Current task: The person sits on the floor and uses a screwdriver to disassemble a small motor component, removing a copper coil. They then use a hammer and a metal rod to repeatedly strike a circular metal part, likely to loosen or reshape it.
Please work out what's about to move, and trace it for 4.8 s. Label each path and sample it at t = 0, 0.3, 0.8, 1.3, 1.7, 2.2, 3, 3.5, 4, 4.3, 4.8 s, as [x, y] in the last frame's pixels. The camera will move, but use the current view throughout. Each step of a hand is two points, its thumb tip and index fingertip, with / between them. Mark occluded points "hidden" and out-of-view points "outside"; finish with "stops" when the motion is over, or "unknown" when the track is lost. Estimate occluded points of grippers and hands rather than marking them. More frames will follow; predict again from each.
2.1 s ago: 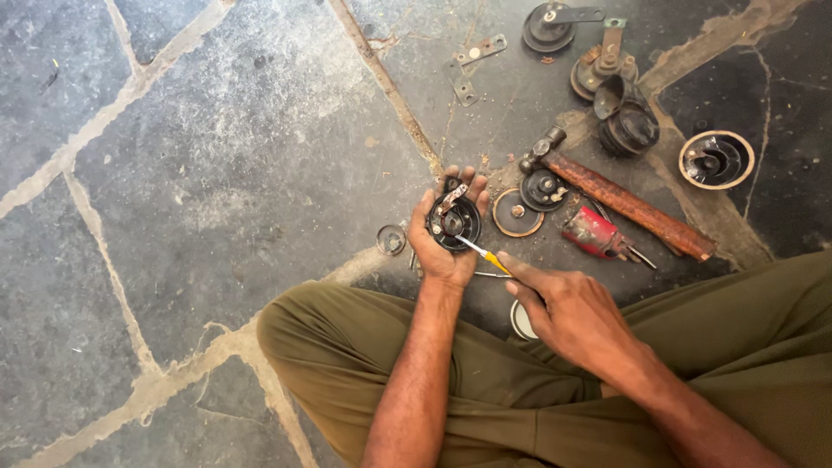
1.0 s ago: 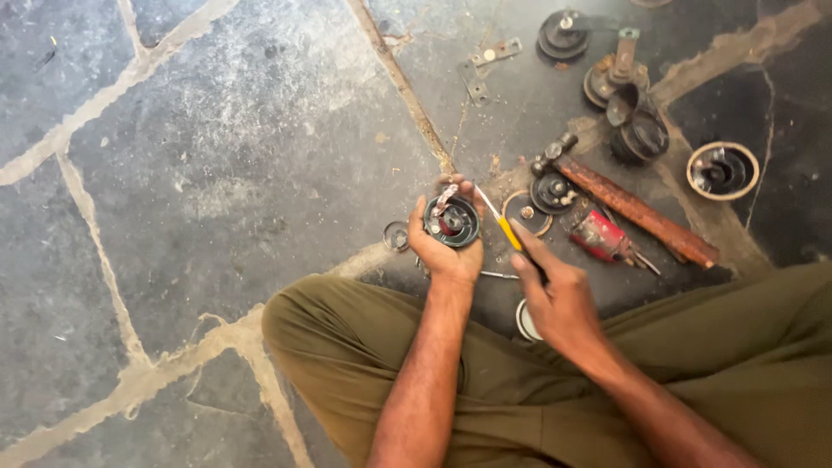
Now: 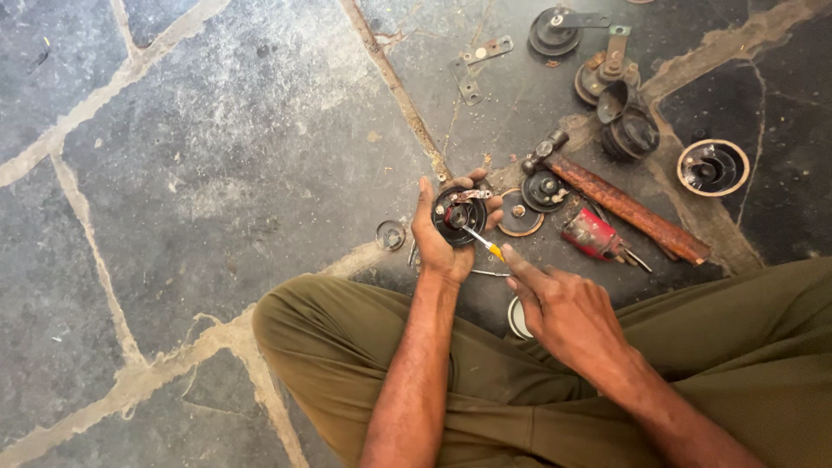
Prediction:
yellow and black screwdriver: [498, 252] [507, 256] [513, 256] [493, 263] [528, 213] [492, 258] [470, 234] [535, 245] hidden hidden hidden
black round horn housing: [459, 216] [464, 211] [468, 209] [449, 219] [439, 219] [446, 220] [447, 232] [435, 241] [501, 244] [490, 242] [494, 254]
red copper coil: [456, 216] [461, 209] [454, 214] [447, 218] [437, 223] [443, 222] [447, 232] [435, 240] [493, 246] [484, 239] [488, 249]
left hand: [419, 183]/[468, 185] [431, 179]/[481, 179] [446, 173]/[480, 183] [424, 186]/[446, 191] [409, 199]/[428, 185] [414, 185]/[446, 192] [420, 205]/[445, 202] [390, 196]/[437, 204] [466, 181]/[521, 208] [453, 176]/[510, 199] [466, 183]/[519, 205]
right hand: [515, 286]/[508, 251] [514, 274]/[510, 241] [523, 276]/[519, 246] [498, 282]/[496, 251] [528, 243]/[533, 201] [508, 291]/[496, 255] [487, 271]/[482, 234] [539, 269]/[552, 247] [507, 253]/[495, 213] [495, 255]/[487, 216] [496, 263]/[495, 238]

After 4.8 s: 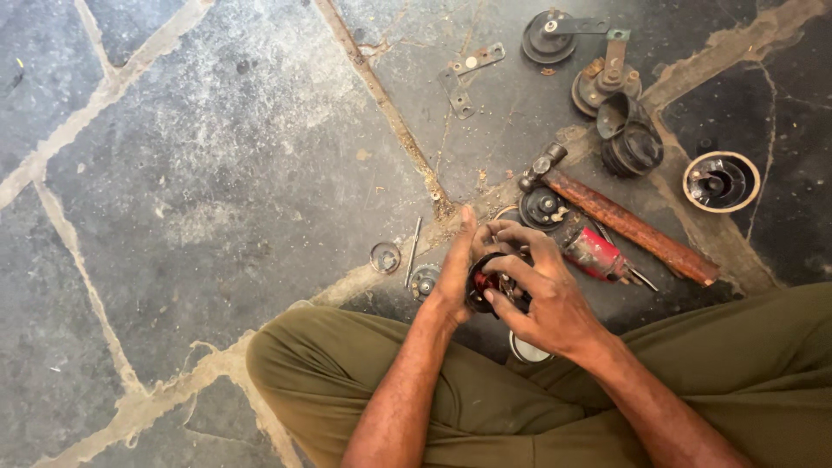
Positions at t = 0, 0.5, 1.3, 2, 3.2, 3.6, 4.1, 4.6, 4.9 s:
red copper coil: [484, 279] [484, 274] [491, 287] [487, 286] [482, 285] [482, 287] [483, 291] [485, 294] [491, 304]
right hand: [492, 296]/[490, 271] [481, 303]/[487, 274] [485, 312]/[497, 280] [483, 312]/[490, 274] [475, 315]/[486, 264] [478, 314]/[484, 270] [476, 321]/[483, 271] [480, 321]/[488, 267] [487, 318]/[492, 281]

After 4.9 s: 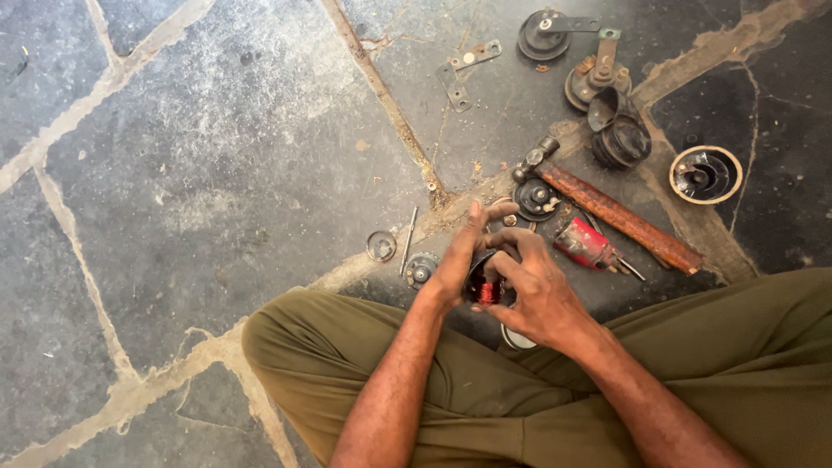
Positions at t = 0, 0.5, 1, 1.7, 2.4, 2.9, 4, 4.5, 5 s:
black round horn housing: [485, 277] [486, 276] [487, 272] [484, 265] [469, 256] [485, 265] hidden hidden hidden
red copper coil: [487, 291] [490, 291] [487, 286] [487, 277] [630, 211] [567, 233] outside outside hidden
left hand: [469, 206]/[515, 210] [472, 208]/[513, 210] [464, 204]/[507, 208] [466, 203]/[508, 205] [435, 191]/[483, 197] [487, 212]/[514, 201] unknown
right hand: [483, 306]/[489, 268] [483, 304]/[495, 270] [485, 303]/[486, 260] [490, 293]/[483, 257] [639, 213]/[620, 198] [554, 235]/[552, 214] outside outside outside

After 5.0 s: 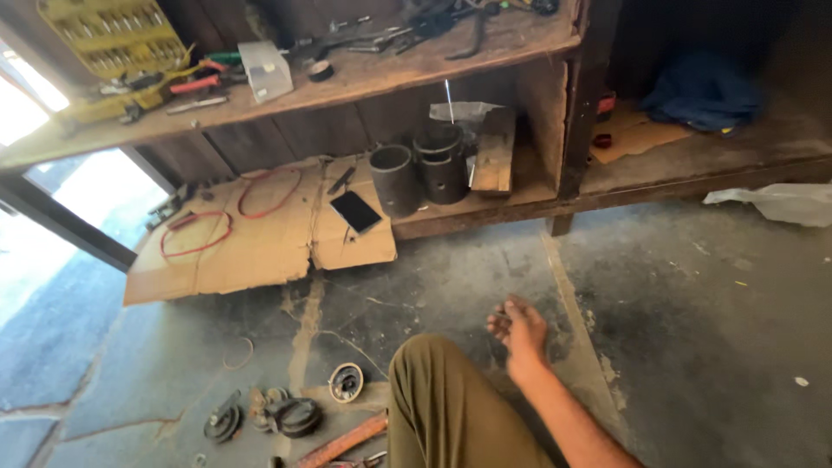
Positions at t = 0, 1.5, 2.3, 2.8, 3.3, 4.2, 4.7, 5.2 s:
black round horn housing: hidden outside [338, 423] [362, 358] [378, 369] [363, 385] stops
black cup with tan rim: [346, 382] [346, 382] [355, 405] hidden hidden [371, 378] stops
diaphragm disc with copper rim: outside outside outside outside outside outside [425, 307] [394, 361]
left hand: [262, 455]/[296, 434] outside outside outside outside outside outside outside
right hand: [513, 302]/[511, 297] outside [356, 433]/[325, 388] [372, 380]/[359, 333] [380, 395]/[375, 331] outside [412, 329]/[411, 319] outside

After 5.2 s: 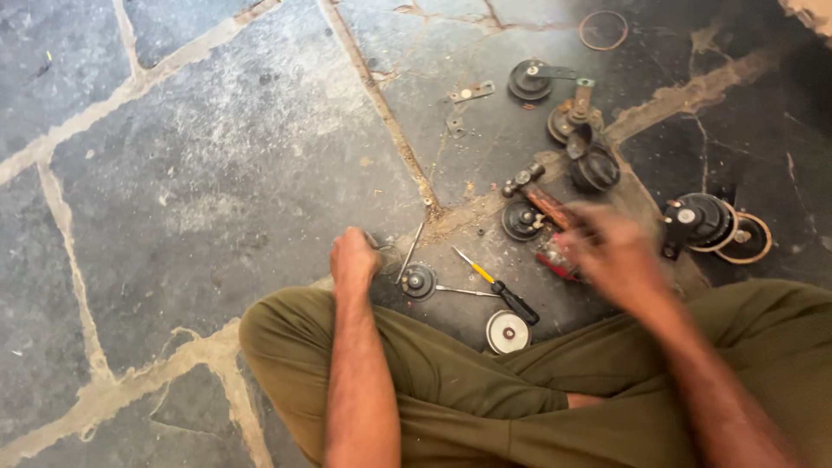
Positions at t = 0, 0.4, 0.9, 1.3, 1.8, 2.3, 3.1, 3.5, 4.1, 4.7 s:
small round metal cap: [374, 243] [488, 263] [776, 220] [818, 223] outside hidden hidden hidden hidden hidden
small dark metal disc: [417, 281] [417, 281] [428, 277] [424, 268] [650, 242] [798, 214] hidden hidden hidden hidden
white metal disc: [508, 333] [508, 333] [508, 333] [508, 333] [508, 333] [508, 333] [508, 301] [777, 255] hidden hidden
black snail-shaped horn: [591, 164] [591, 164] [591, 164] [591, 164] [591, 164] [591, 164] [591, 164] [591, 164] [591, 164] [533, 187]
left hand: [375, 251]/[369, 244] [479, 256]/[477, 246] [437, 294]/[416, 255] [430, 284]/[412, 257] [620, 273]/[632, 214] [631, 256]/[639, 230] [489, 294]/[487, 289] [488, 264]/[481, 245] [573, 207]/[622, 176] [542, 185]/[523, 182]
right hand: [568, 239]/[578, 210] [506, 262]/[492, 249] [763, 220]/[762, 206] [784, 225]/[817, 213] [810, 224]/outside [751, 226]/[773, 207] [515, 313]/[503, 275] [736, 260]/[764, 227] [747, 259]/[783, 237] [729, 237]/[760, 221]

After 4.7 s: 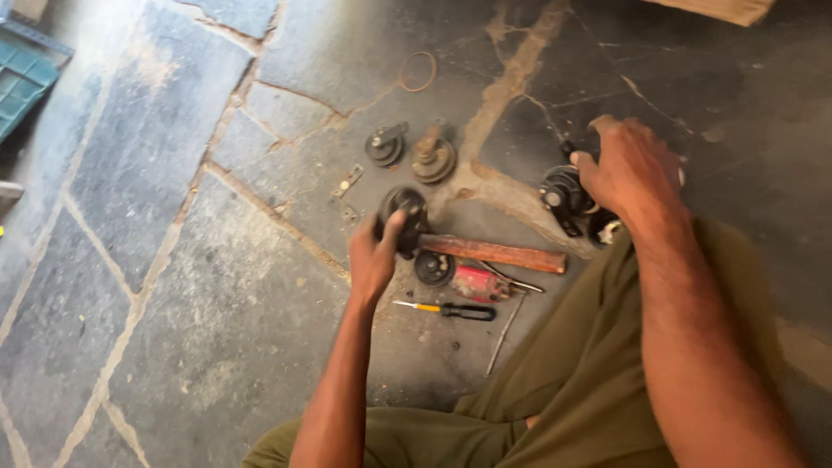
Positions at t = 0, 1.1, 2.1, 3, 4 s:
yellow and black screwdriver: [446, 309] [446, 309] [446, 309] [426, 296] [436, 286]
wooden-handled hammer: [481, 251] [514, 188] [545, 192] [509, 199] [509, 199]
black snail-shaped horn: [404, 218] [406, 239] [432, 202] stops
rusty horn with bracket: [433, 157] [433, 157] [426, 143] [386, 319] [394, 321]
worn red cylinder: [477, 283] [477, 283] [477, 283] [460, 258] [466, 273]
left hand: [400, 218]/[397, 218] [383, 234]/[387, 224] [442, 159]/[408, 134] [386, 315]/[377, 304] [378, 313]/[375, 300]
right hand: [575, 161]/[596, 127] [494, 217]/[511, 201] [523, 206]/[528, 189] [457, 303]/[439, 287] [479, 349]/[464, 329]

